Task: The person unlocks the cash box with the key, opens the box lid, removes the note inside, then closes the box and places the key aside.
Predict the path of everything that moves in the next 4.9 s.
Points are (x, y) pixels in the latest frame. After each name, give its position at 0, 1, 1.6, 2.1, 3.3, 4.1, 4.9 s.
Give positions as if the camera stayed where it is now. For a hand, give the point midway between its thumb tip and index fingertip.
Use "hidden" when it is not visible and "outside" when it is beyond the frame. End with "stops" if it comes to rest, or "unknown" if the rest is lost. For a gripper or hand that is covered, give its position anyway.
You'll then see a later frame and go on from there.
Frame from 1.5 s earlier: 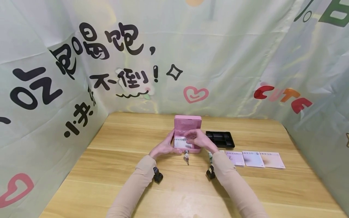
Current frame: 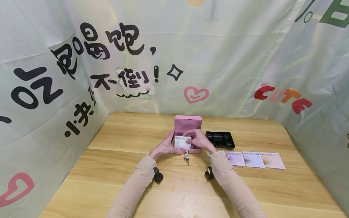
pale green-white folded banknote: (183, 142) (183, 139) (184, 135) (186, 133) (206, 150) (215, 157) (222, 162)
right hand: (188, 140) (190, 136) (193, 132) (195, 132) (215, 148) (224, 153) (231, 157)

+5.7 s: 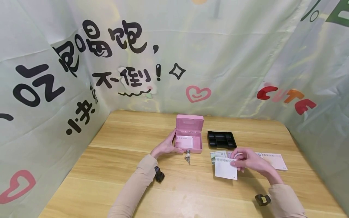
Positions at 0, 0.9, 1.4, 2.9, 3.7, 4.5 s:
pale green-white folded banknote: (226, 168) (223, 175) stops
right hand: (235, 164) (231, 170) (229, 170) (233, 169) (224, 156) (210, 144)

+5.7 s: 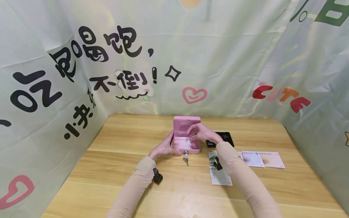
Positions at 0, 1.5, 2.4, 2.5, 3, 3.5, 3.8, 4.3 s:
pink folded banknote: (182, 143) (182, 143) (182, 142) (182, 142) (182, 141) (184, 138) (185, 136) (189, 136)
right hand: (192, 138) (189, 140) (190, 139) (190, 138) (190, 137) (192, 134) (194, 132) (199, 131)

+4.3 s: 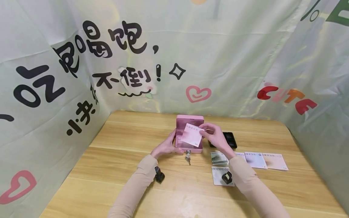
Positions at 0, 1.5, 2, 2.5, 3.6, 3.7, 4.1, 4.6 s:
pink folded banknote: (193, 135) (226, 147) (238, 152) (246, 158) (248, 172) (248, 172) (247, 174) (246, 176)
right hand: (202, 130) (237, 142) (249, 147) (255, 153) (255, 163) (255, 164) (254, 166) (252, 169)

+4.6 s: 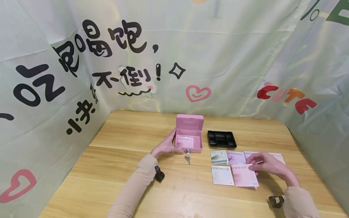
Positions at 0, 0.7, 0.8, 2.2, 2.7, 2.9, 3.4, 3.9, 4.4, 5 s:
right hand: (252, 168) (252, 169) (252, 170) (238, 141) (211, 133) (203, 133) (194, 136) (192, 138) stops

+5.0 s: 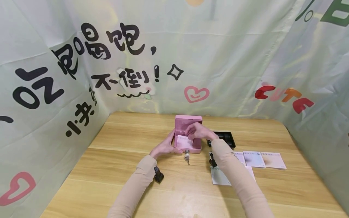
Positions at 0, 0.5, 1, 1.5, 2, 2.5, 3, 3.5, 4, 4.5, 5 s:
pink folded banknote: (185, 142) (186, 141) (186, 139) (188, 136) (192, 135) (196, 137) (202, 140) (210, 145) (219, 148) (231, 151) (244, 156)
right hand: (190, 138) (190, 138) (190, 133) (192, 130) (196, 128) (200, 129) (208, 132) (216, 136) (225, 140) (237, 143) (250, 148)

